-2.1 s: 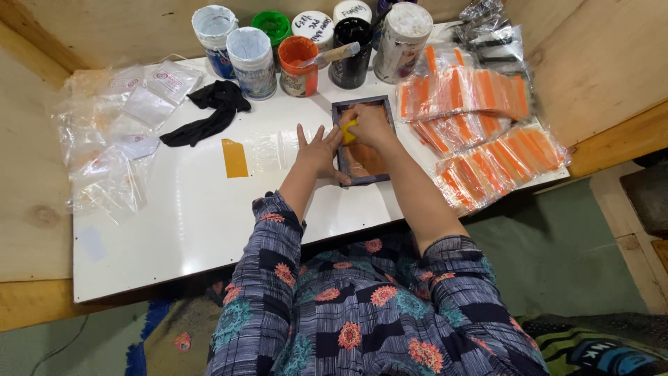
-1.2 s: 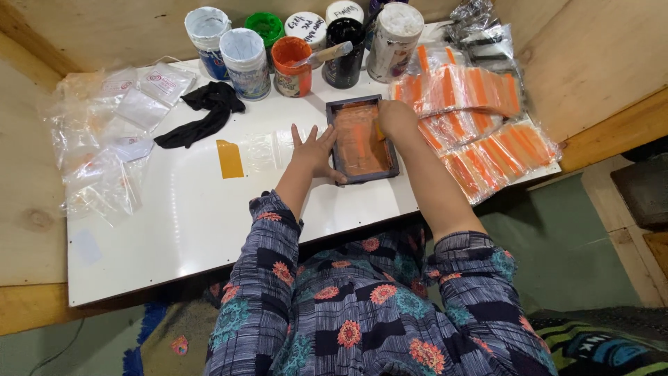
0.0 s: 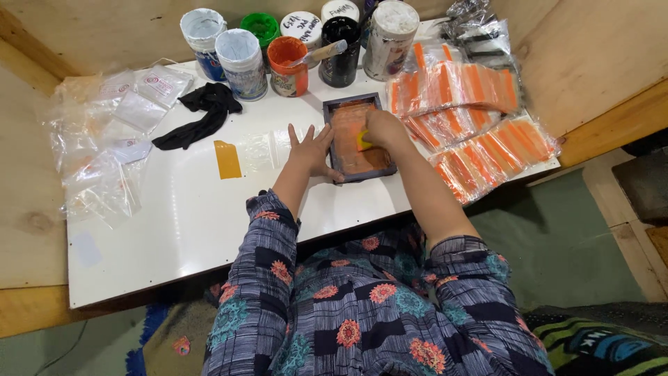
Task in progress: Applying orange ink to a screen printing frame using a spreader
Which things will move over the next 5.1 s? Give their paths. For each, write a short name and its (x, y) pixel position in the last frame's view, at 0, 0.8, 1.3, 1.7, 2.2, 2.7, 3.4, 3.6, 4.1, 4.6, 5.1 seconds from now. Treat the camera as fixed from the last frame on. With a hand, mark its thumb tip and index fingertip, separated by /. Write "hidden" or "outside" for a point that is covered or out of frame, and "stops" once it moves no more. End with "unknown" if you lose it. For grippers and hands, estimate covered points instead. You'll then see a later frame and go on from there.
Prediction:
yellow plastic spreader: (363, 140) (346, 152) (348, 155) (382, 148) (352, 154) (347, 162) (382, 155) (365, 150) (350, 166) (382, 158) (371, 134)
right hand: (362, 138)/(369, 127) (341, 148)/(346, 140) (349, 152)/(354, 143) (384, 137)/(388, 132) (351, 149)/(353, 143) (343, 156)/(347, 149) (382, 149)/(387, 142) (364, 146)/(369, 139) (349, 164)/(353, 156) (386, 154)/(387, 148) (376, 130)/(376, 130)

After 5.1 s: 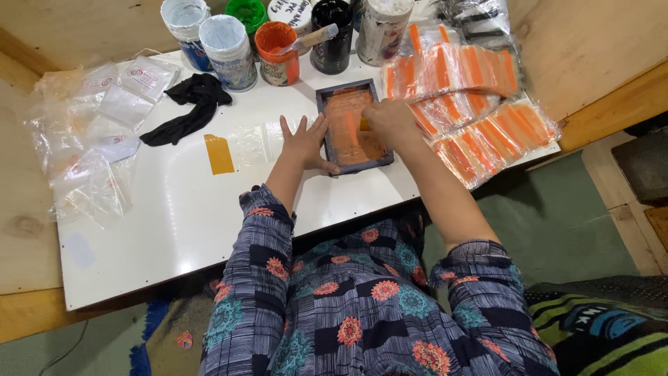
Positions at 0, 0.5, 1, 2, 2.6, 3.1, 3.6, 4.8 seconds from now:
yellow plastic spreader: (364, 122) (369, 154) (342, 94) (326, 115) (335, 105) (328, 113) (343, 165) (346, 139)
right hand: (369, 118)/(369, 118) (381, 159)/(381, 154) (350, 92)/(351, 92) (332, 110)/(333, 114) (343, 103)/(345, 108) (329, 112)/(331, 115) (349, 170)/(350, 167) (356, 141)/(353, 145)

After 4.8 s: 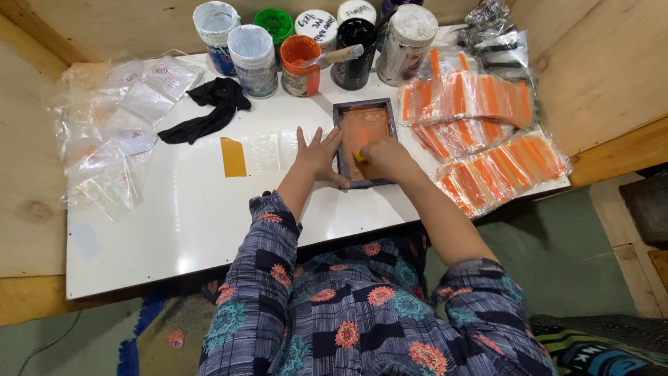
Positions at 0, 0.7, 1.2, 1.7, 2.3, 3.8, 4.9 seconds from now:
yellow plastic spreader: (360, 156) (367, 108) (366, 140) (377, 149) (369, 120) (372, 122) (396, 162)
right hand: (369, 159)/(366, 162) (372, 113)/(367, 107) (374, 146)/(375, 142) (384, 149)/(384, 147) (375, 122)/(373, 120) (384, 122)/(382, 123) (399, 161)/(399, 157)

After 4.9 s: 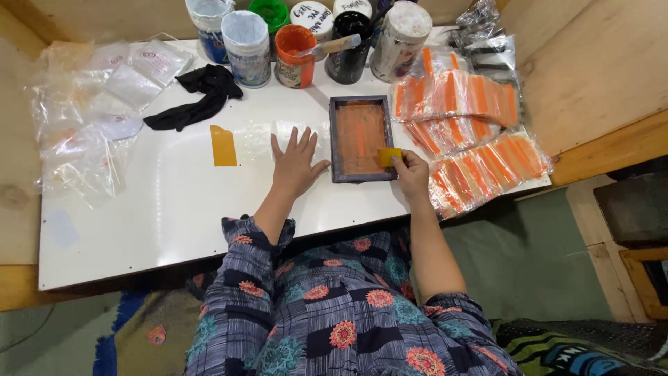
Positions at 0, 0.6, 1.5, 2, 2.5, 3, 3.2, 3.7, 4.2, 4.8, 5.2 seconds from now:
yellow plastic spreader: (389, 157) (387, 158) (371, 172) (369, 171) (373, 169) (380, 167) (394, 162) (417, 157) (415, 158) (354, 148) (320, 166)
small screen printing frame with orange ink: (362, 139) (362, 139) (362, 139) (363, 139) (364, 136) (369, 130) (376, 124) (396, 116) (395, 116) (342, 120) (321, 132)
left hand: (331, 159)/(316, 136) (324, 155)/(312, 139) (329, 161)/(314, 142) (327, 159)/(320, 141) (325, 160)/(320, 142) (325, 160)/(320, 141) (326, 160)/(318, 139) (323, 159)/(313, 139) (324, 159)/(315, 136) (302, 145)/(295, 130) (295, 155)/(284, 147)
right hand: (392, 155)/(392, 151) (390, 158)/(393, 159) (362, 182)/(368, 171) (361, 179)/(365, 169) (364, 176)/(368, 167) (371, 173)/(375, 162) (381, 168)/(387, 158) (406, 160)/(412, 150) (405, 160)/(411, 151) (343, 158)/(349, 146) (315, 172)/(319, 161)

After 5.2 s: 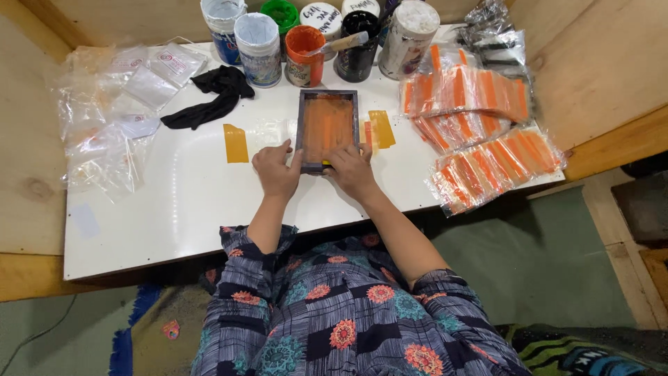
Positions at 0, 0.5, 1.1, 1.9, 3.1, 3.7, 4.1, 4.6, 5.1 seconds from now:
yellow plastic spreader: (327, 162) (327, 165) (328, 169) (331, 166) (405, 138) (401, 141) stops
left hand: (301, 151)/(292, 143) (307, 157)/(300, 150) (302, 156)/(300, 151) (302, 157)/(300, 151) (304, 158)/(302, 153) (304, 158)/(303, 152) (304, 158)/(303, 153) (304, 160)/(303, 154) (303, 150)/(300, 141)
right hand: (321, 168)/(325, 157) (324, 172)/(329, 161) (324, 173)/(331, 168) (332, 167)/(329, 162) (413, 138)/(413, 134) (409, 138)/(415, 128) stops

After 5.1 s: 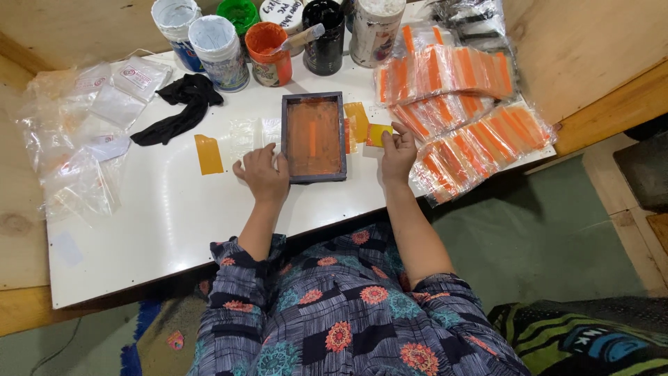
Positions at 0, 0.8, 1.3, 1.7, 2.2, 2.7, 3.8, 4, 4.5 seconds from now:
yellow plastic spreader: (379, 136) (320, 112) (310, 143) (313, 143) (310, 156) (319, 140) (321, 158) (322, 152) (313, 153)
left hand: (281, 155)/(276, 147) (286, 145)/(293, 127) stops
right hand: (385, 133)/(391, 124) (322, 113)/(315, 103) (307, 151)/(311, 148) (320, 135)/(322, 138) (309, 155)/(309, 148) (322, 131)/(323, 134) (326, 149)/(328, 155) (318, 154)/(319, 154) (312, 153)/(314, 150)

